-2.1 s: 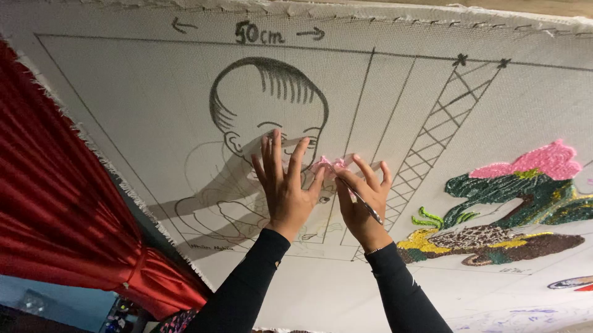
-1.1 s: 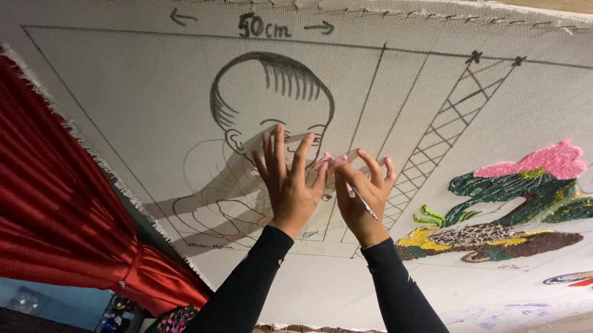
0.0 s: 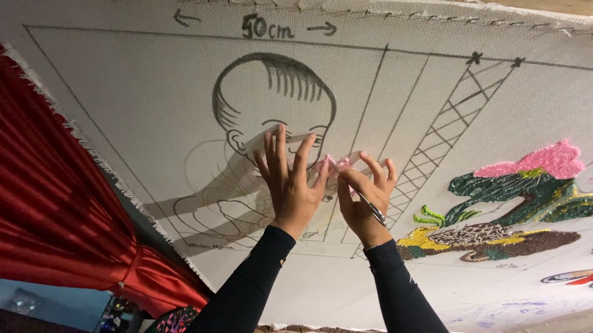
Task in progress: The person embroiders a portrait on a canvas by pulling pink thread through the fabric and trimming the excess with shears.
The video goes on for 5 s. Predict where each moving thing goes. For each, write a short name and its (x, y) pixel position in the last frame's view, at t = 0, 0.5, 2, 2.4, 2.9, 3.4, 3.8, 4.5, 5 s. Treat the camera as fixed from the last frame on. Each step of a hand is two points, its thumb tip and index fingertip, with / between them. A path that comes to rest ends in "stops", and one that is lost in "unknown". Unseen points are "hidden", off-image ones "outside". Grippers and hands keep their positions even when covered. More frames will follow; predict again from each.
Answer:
left hand: (327, 165)/(312, 136) (327, 167)/(313, 136) (325, 163)/(310, 135) (324, 162)/(309, 134) (322, 163)/(310, 133) (318, 165)/(309, 132) (318, 169)/(305, 131) stops
right hand: (341, 177)/(342, 172) (343, 176)/(342, 172) (338, 173)/(338, 171) (338, 176)/(339, 172) (335, 169)/(337, 167) (335, 168)/(335, 163) (338, 174)/(340, 170) (339, 174)/(340, 171) (334, 171)/(334, 167)

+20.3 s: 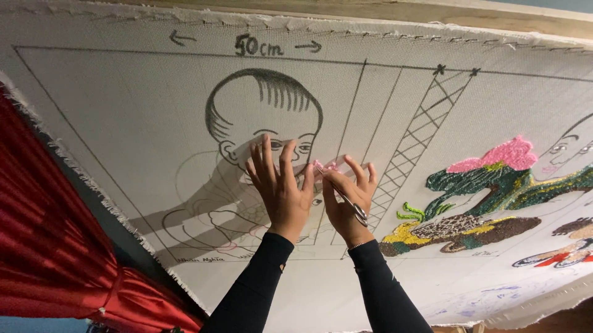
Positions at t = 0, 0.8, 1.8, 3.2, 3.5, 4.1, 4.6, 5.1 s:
small metal scissors: (348, 200) (349, 199) (350, 198) (364, 215) (364, 203) (364, 199) (365, 197) (370, 198)
left hand: (311, 166)/(292, 142) (312, 166)/(292, 142) (313, 166)/(291, 143) (318, 172)/(293, 145) (325, 189)/(315, 163) (336, 189)/(331, 163) (335, 189)/(335, 167) (332, 193)/(334, 167)
right hand: (324, 179)/(324, 174) (324, 178)/(324, 174) (329, 177)/(328, 174) (345, 191)/(345, 189) (346, 185)/(347, 177) (345, 181)/(344, 173) (345, 180)/(345, 172) (348, 180)/(350, 174)

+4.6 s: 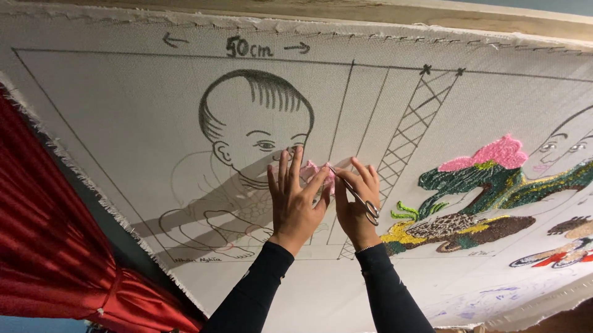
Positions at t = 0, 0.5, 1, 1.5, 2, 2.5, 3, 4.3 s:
left hand: (328, 188)/(327, 166) (325, 193)/(327, 166) (327, 188)/(327, 164) (327, 188)/(327, 166) (328, 188)/(327, 166) (324, 190)/(327, 166) (328, 188)/(326, 166) (326, 170)/(313, 138)

